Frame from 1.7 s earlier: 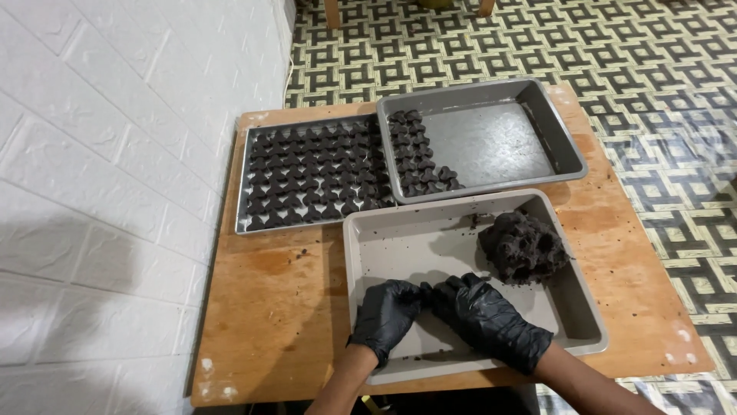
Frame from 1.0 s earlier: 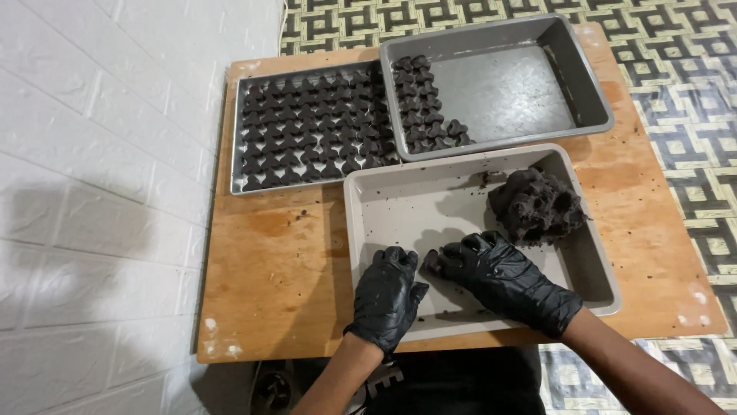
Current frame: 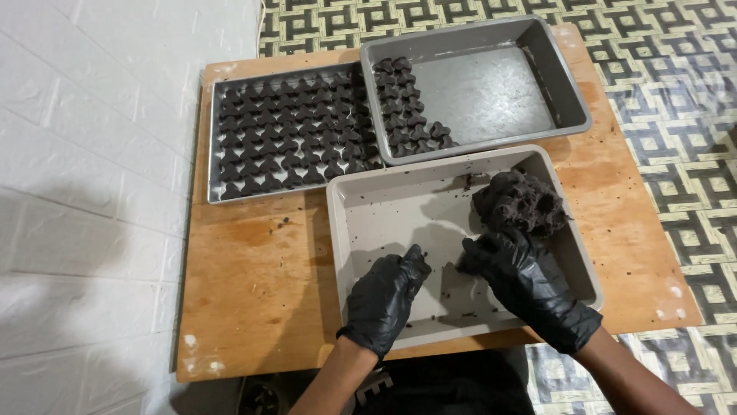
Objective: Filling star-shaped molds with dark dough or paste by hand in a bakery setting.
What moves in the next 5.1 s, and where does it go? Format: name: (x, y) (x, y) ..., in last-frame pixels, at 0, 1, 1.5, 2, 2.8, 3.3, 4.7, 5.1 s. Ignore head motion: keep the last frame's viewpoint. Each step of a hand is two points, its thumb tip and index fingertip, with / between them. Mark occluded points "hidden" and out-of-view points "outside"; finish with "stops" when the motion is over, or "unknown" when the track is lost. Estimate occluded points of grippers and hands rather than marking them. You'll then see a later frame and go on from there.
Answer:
small lump of dark dough: (465, 263) (451, 257) (423, 263) (422, 264) (421, 264) hidden hidden hidden
left hand: (422, 274)/(418, 264) (422, 294)/(421, 258) (413, 289)/(410, 261) (421, 295)/(410, 257) (427, 299)/(411, 258) (422, 301)/(413, 270) (412, 286)/(409, 264) (409, 296)/(411, 262)
right hand: (490, 261)/(463, 244) (452, 260)/(447, 256) (426, 263)/(413, 265) (419, 265)/(417, 258) (430, 262)/(424, 222) (442, 274)/(415, 257) (435, 286)/(419, 256) (445, 284)/(421, 256)

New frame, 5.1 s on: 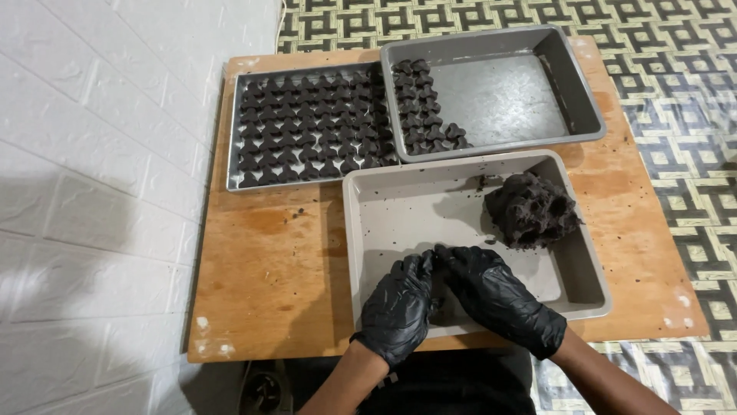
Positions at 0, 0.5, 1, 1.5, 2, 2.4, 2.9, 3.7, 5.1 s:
left hand: (419, 290)/(423, 257) (423, 285)/(412, 249) (419, 278)/(415, 275) (419, 279)/(419, 260) (419, 273)/(417, 258) (423, 271)/(418, 267) (420, 273)/(416, 259) (423, 278)/(414, 257) (423, 261)/(421, 244)
right hand: (456, 278)/(434, 249) (446, 276)/(421, 252) (445, 276)/(429, 251) (435, 283)/(427, 250) (424, 275)/(416, 243) (437, 276)/(429, 245) (434, 282)/(429, 254) (446, 288)/(436, 265) (428, 269)/(426, 232)

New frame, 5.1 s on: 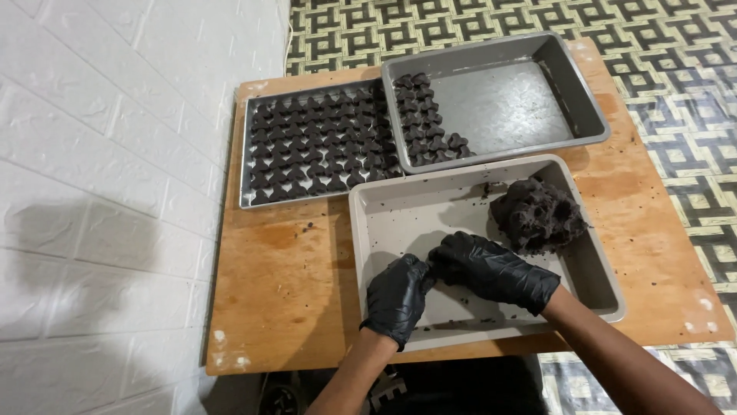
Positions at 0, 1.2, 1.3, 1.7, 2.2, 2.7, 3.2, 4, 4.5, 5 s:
small metal star-shaped mold: (431, 271) (432, 272) (432, 271) (432, 273) (433, 273) (433, 271) (433, 270) (431, 265) (394, 237) (401, 244)
left hand: (430, 271)/(427, 255) (425, 276)/(423, 272) (423, 279)/(429, 266) (420, 279)/(431, 260) (425, 276)/(423, 276) (432, 275)/(424, 269) (437, 283)/(427, 261) (445, 274)/(427, 258) (403, 239)/(388, 224) (406, 249)/(392, 230)
right hand: (435, 279)/(432, 243) (446, 276)/(432, 267) (449, 273)/(433, 265) (447, 276)/(432, 268) (446, 277)/(433, 269) (442, 286)/(436, 249) (439, 284)/(433, 246) (440, 281)/(435, 261) (444, 291)/(431, 256) (430, 287)/(428, 270)

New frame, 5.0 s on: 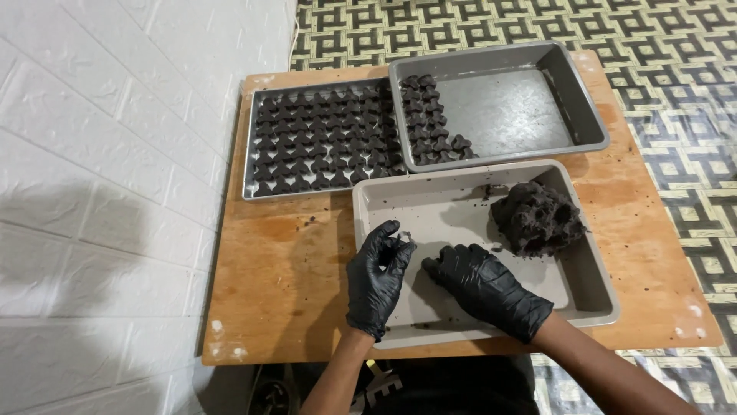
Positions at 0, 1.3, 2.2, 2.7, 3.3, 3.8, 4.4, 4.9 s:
small metal star-shaped mold: (404, 239) (404, 240) (406, 240) (410, 245) (411, 247) (412, 248) (436, 268) (438, 267)
small lump of dark dough: (462, 252) (462, 252) (462, 252) (462, 252) (462, 252) (486, 278) hidden hidden
left hand: (409, 244)/(396, 225) (405, 248)/(395, 222) (408, 248)/(394, 223) (413, 254)/(401, 228) (434, 282)/(440, 256) (409, 253)/(408, 231) (438, 269)/(433, 249) (439, 263)/(445, 250)
right hand: (431, 283)/(429, 266) (460, 146)/(449, 132) (477, 123)/(453, 129) (484, 112)/(466, 112) (481, 276)/(465, 246) (484, 281)/(478, 260) (500, 279)/(497, 262) (498, 271)/(482, 252)

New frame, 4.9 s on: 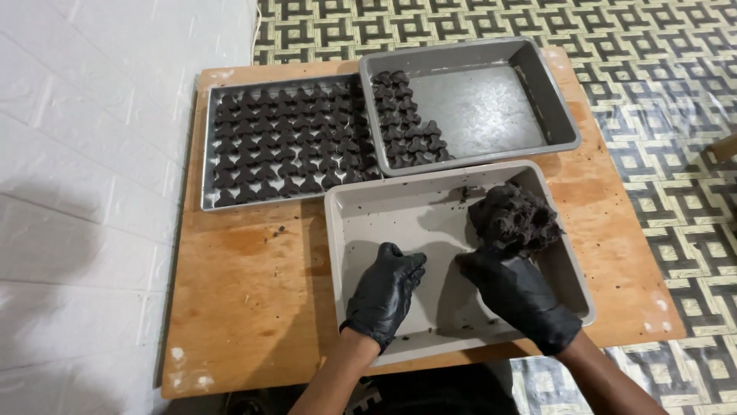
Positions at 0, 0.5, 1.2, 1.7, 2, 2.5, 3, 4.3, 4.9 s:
small metal star-shaped mold: (413, 271) (415, 270) (420, 273) (419, 261) (428, 252) (433, 264) (420, 260) (425, 260) (415, 263)
small lump of dark dough: hidden (463, 275) (445, 261) (435, 253) (448, 240) (438, 248) (452, 244) (440, 259) (433, 260)
left hand: (414, 265)/(420, 251) (408, 272)/(417, 254) (421, 281)/(426, 255) (411, 276)/(412, 247) (419, 269)/(420, 240) (431, 269)/(430, 232) (421, 269)/(422, 241) (427, 266)/(423, 259) (423, 268)/(424, 256)
right hand: (473, 273)/(458, 254) (457, 259)/(450, 267) (451, 266)/(447, 248) (425, 255)/(427, 242) (445, 230)/(440, 220) (430, 262)/(427, 232) (440, 241)/(449, 221) (436, 262)/(437, 253) (425, 267)/(427, 255)

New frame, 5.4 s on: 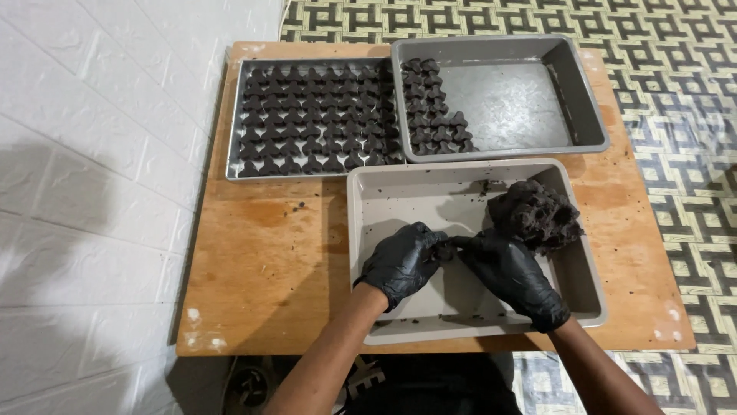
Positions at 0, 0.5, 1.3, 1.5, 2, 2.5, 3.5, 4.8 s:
right hand: (458, 254)/(454, 243) (460, 272)/(452, 252) (454, 270)/(452, 250) (449, 267)/(443, 244) (452, 252)/(456, 235) (442, 249)/(444, 233) (456, 258)/(446, 242) (458, 250)/(461, 233)

